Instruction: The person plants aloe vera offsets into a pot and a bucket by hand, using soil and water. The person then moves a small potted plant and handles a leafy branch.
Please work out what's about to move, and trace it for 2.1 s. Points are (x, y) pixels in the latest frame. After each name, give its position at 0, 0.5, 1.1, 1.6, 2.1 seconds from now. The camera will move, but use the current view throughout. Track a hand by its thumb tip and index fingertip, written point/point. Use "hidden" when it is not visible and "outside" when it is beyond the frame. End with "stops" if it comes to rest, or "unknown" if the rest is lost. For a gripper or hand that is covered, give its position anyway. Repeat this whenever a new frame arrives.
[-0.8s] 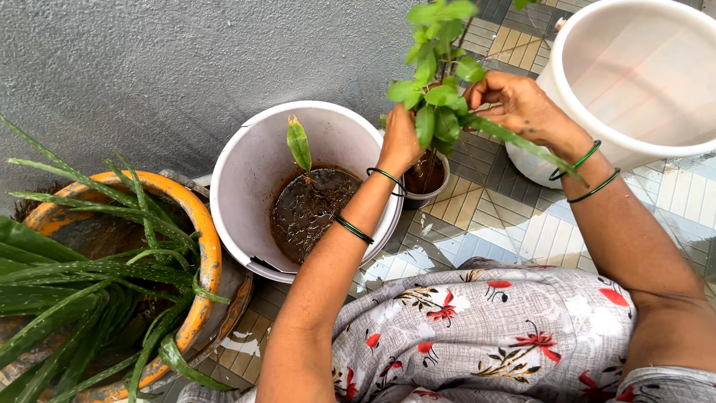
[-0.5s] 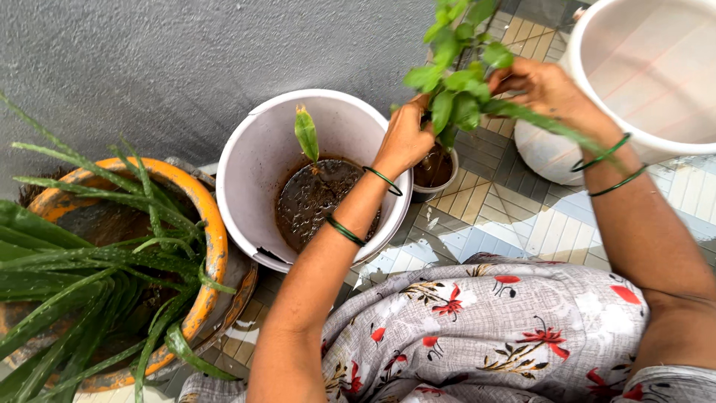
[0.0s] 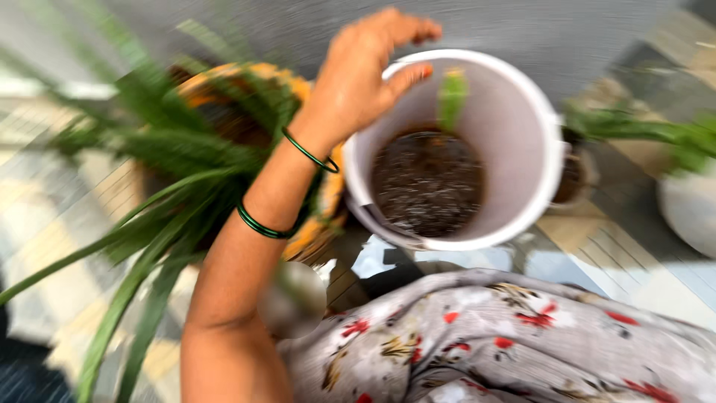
right hand: (582, 135)/(574, 108) (465, 152)/(456, 130) (425, 183)/(421, 164) (442, 162)/(429, 156) (451, 255)/(433, 235)

